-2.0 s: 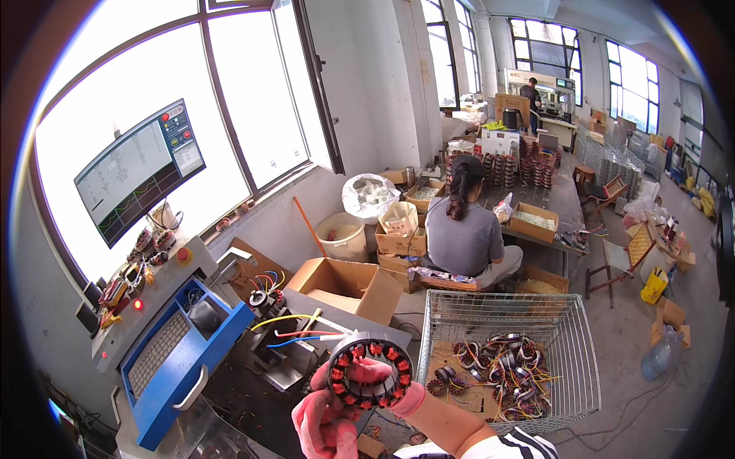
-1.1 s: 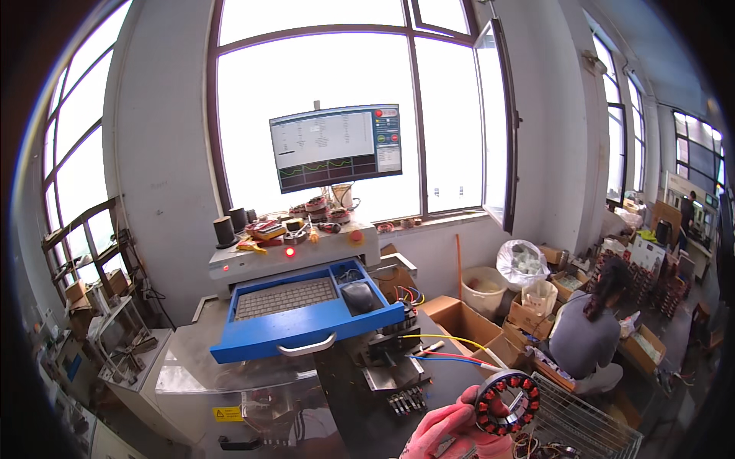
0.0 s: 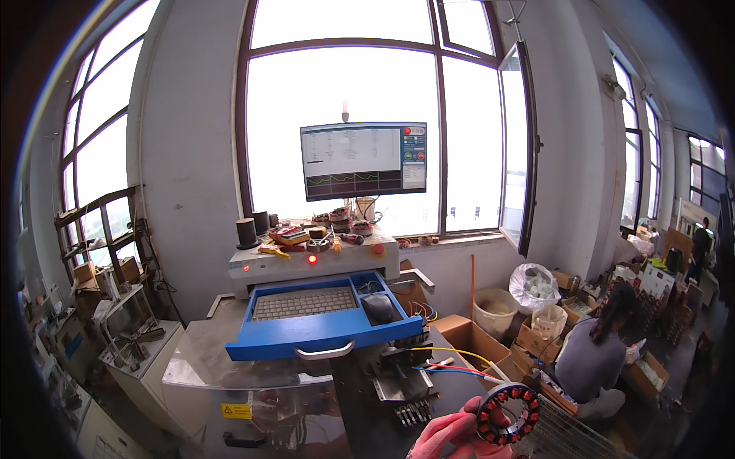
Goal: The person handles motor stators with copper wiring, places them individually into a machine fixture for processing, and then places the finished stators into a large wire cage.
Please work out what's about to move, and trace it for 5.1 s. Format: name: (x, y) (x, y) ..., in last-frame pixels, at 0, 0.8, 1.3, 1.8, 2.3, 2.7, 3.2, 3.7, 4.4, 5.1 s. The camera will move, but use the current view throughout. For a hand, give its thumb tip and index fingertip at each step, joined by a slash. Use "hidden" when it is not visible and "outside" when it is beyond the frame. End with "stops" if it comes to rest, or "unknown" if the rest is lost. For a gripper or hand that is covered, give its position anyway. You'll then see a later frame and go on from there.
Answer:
copper-wound stator with three leads: (508, 413) (497, 413) (483, 416) (497, 442) (504, 451) (489, 451) (494, 457) outside outside outside
left hand: (461, 453)/(463, 419) (457, 452)/(456, 420) outside/(435, 422) outside/(467, 425) outside/(486, 421) outside/(479, 419) outside/(483, 427) outside/(483, 430) outside/(474, 441) outside/(480, 439)
right hand: (494, 406)/(477, 400) (483, 408)/(461, 403) (484, 413)/(437, 405) (497, 433)/(465, 423) (506, 443)/(498, 428) (500, 438)/(499, 425) (506, 444)/(506, 428) (491, 448)/(474, 438) outside outside

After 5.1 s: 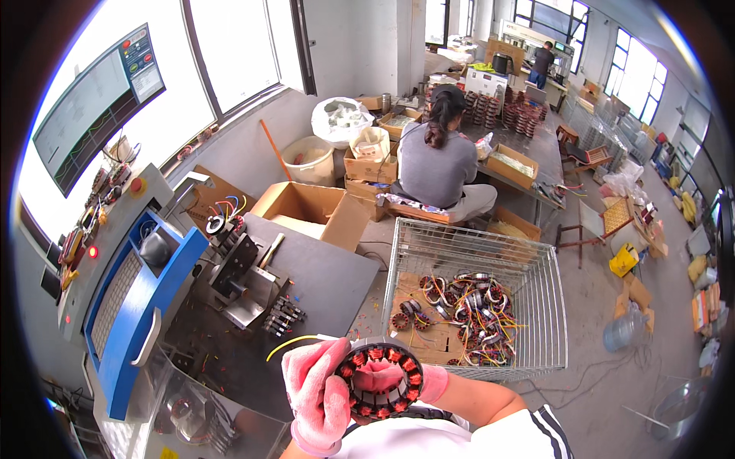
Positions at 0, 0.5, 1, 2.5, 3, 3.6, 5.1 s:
copper-wound stator with three leads: (378, 378) (376, 374) (376, 371) (354, 347) (367, 350) (339, 356) (353, 357)
left hand: (339, 382)/(338, 346) (340, 375)/(338, 339) (344, 373)/(340, 337) (364, 396)/(309, 339) (368, 400)/(316, 338) (367, 398)/(305, 331) (387, 395)/(343, 334)
right hand: (358, 369)/(333, 386) (357, 365)/(335, 385) (353, 366)/(332, 384) (349, 333)/(348, 310) (362, 335)/(379, 316) (366, 352)/(351, 329) (351, 375)/(362, 339)

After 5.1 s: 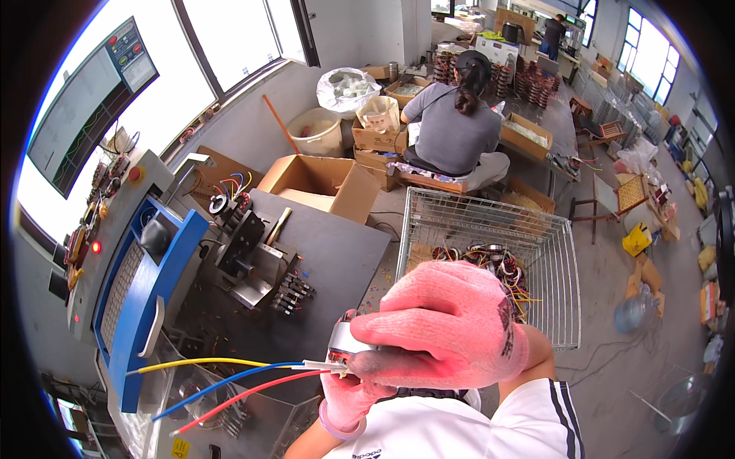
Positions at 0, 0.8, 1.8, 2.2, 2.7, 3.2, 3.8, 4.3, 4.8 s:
copper-wound stator with three leads: (365, 344) (389, 348) (396, 355) (354, 313) (299, 292) (279, 283) (248, 271) stops
left hand: (401, 382)/(355, 315) (403, 383)/(383, 336) (410, 395)/(364, 316) (364, 345)/(331, 303) (259, 332)/(230, 332) (249, 338)/(245, 335) (278, 325)/(276, 321) (273, 320)/(272, 316) (326, 320)/(306, 309)
right hand: (362, 372)/(374, 333) (376, 345)/(397, 320) (401, 361)/(403, 328) (359, 311)/(349, 277) (297, 288)/(296, 274) (287, 282)/(280, 270) (256, 272)/(240, 264) (262, 307)/(267, 312) (279, 293)/(279, 290)

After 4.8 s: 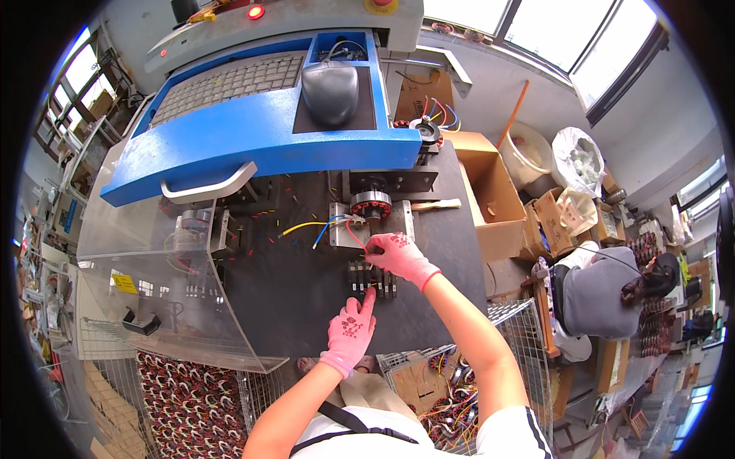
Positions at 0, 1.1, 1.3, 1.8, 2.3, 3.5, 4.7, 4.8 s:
left hand: (370, 319)/(369, 292) (366, 320)/(363, 300) (365, 322)/(360, 300) (365, 324)/(362, 295) (365, 323)/(361, 297) (365, 323)/(356, 294) (359, 358)/(352, 330) (360, 358)/(352, 329)
right hand: (369, 258)/(372, 254) (337, 228)/(331, 244) (331, 231)/(331, 239) (366, 260)/(371, 258) (360, 264)/(367, 258) (364, 268)/(366, 265) (390, 214)/(388, 187) (390, 213)/(389, 187)

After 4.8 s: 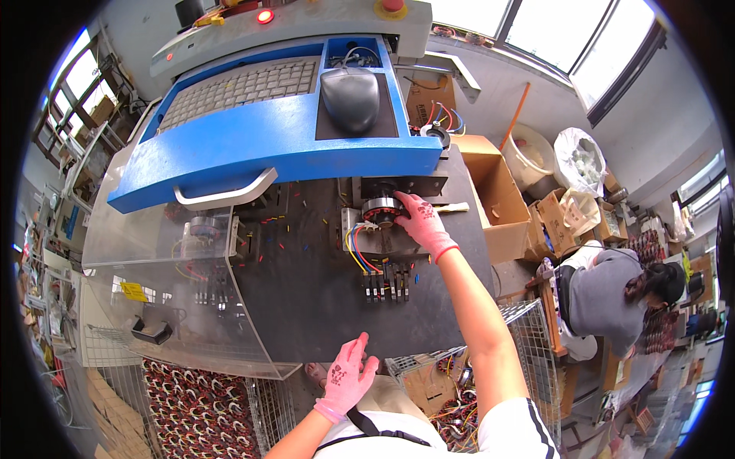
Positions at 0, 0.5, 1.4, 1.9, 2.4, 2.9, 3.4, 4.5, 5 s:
copper-wound stator with three leads: (202, 229) (202, 229) (202, 229) (202, 229) (202, 229) (202, 229) (202, 229) (274, 112) (252, 138)
clear safety cover with black handle and yellow label: (172, 275) (172, 275) (172, 275) (336, 236) (419, 226) (430, 258) stops
left hand: (373, 362)/(364, 334) (371, 366)/(362, 338) (262, 396)/(257, 386) (238, 380)/(234, 374) (225, 363)/(220, 354) (229, 327)/(213, 308) (232, 322)/(219, 303) (227, 317)/(210, 300) (285, 397)/(283, 381)
right hand: (398, 218)/(397, 193) (396, 219)/(395, 192) (270, 362)/(269, 353) (468, 327)/(450, 333) (528, 308)/(508, 313) (305, 355)/(299, 328) (198, 260)/(204, 250) (301, 74)/(326, 89) (269, 427)/(287, 415)

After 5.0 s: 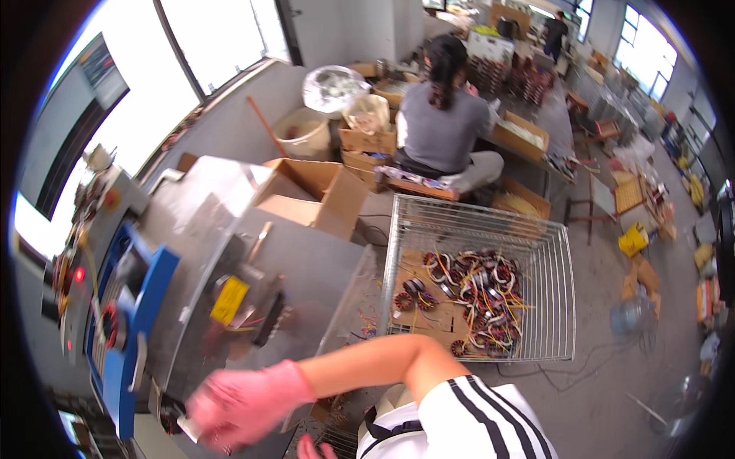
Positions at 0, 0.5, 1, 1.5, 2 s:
copper-wound stator with three leads: hidden hidden (495, 282) (461, 309) (345, 381)
left hand: (323, 442)/(307, 433) (388, 339)/(366, 322) (387, 348)/(359, 338) (398, 340)/(373, 330) (378, 394)/(380, 382)
right hand: (225, 435)/(231, 423) (482, 304)/(480, 310) (486, 284)/(490, 281) (469, 312)/(467, 301) (403, 386)/(390, 375)

